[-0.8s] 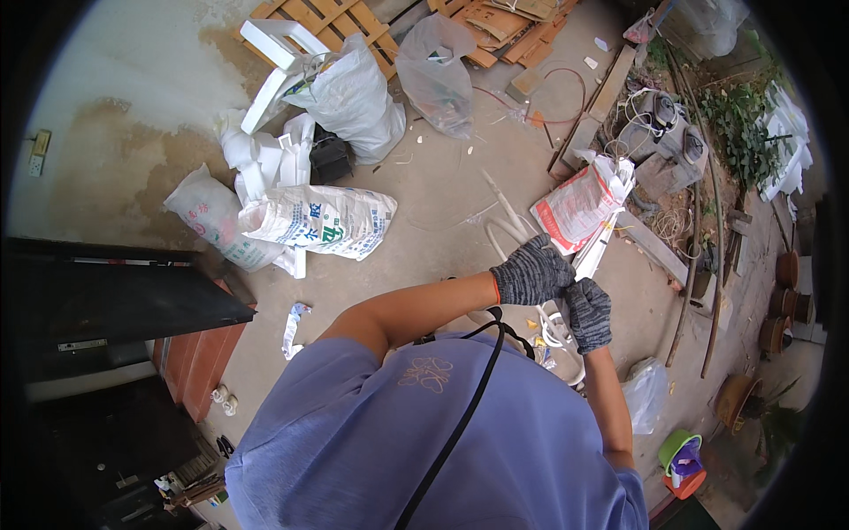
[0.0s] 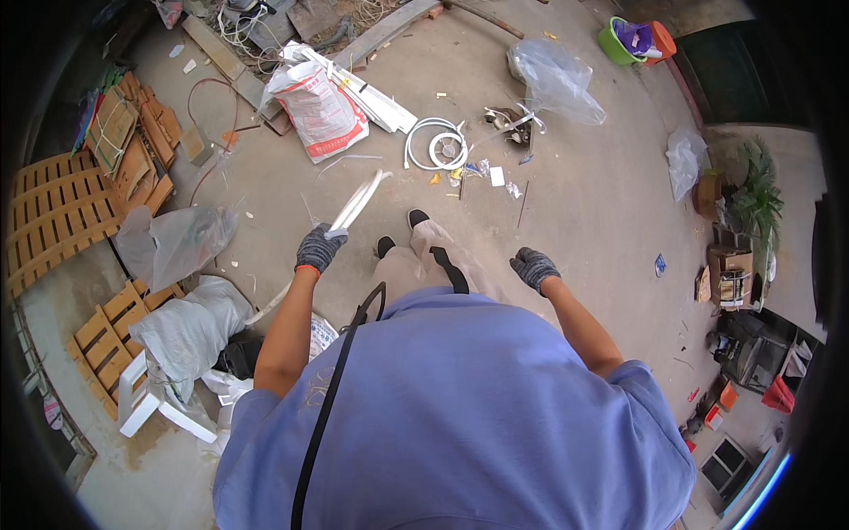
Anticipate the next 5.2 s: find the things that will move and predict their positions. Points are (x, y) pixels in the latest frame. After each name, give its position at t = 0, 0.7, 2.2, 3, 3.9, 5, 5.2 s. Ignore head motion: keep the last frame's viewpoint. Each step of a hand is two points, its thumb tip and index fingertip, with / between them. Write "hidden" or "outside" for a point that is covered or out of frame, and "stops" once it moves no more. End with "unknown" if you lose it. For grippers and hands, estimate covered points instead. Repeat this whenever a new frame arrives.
long white coiled hose: (356, 205) (361, 182) (426, 70) (426, 70) hidden hidden hidden
left hand: (346, 237)/(333, 231) (371, 209)/(366, 195) (404, 190)/(394, 182) (530, 158)/(522, 150) (621, 177)/(621, 174) (637, 367)/(635, 364) (619, 423)/(618, 422)
right hand: (512, 262)/(519, 260) (530, 309)/(532, 313) (560, 277)/(560, 285) (573, 332)/(567, 337) (580, 358)/(570, 365) (535, 416)/(530, 411) (536, 418)/(535, 414)

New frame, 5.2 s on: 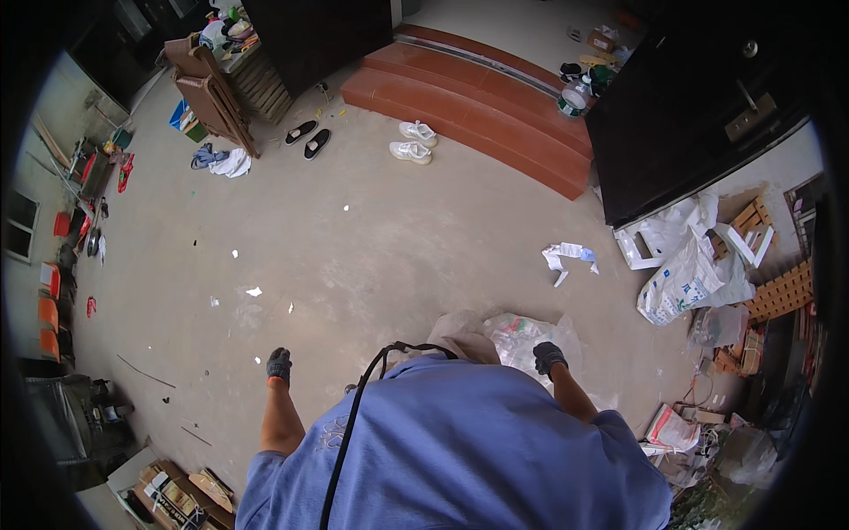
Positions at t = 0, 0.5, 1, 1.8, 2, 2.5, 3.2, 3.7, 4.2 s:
left hand: (287, 351)/(286, 349) (348, 265)/(345, 263) (327, 201)/(326, 205) (333, 171)/(331, 175) (345, 180)/(342, 185) (372, 132)/(368, 139) (398, 133)/(396, 139) (420, 142)/(418, 153) (391, 131)/(390, 135)
right hand: (534, 355)/(537, 358) (551, 218)/(553, 221) (513, 134)/(514, 135) (529, 147)/(528, 152) (520, 126)/(520, 129) (534, 100)/(537, 99) (550, 110)/(547, 113) (559, 134)/(558, 136) (543, 116)/(540, 119)

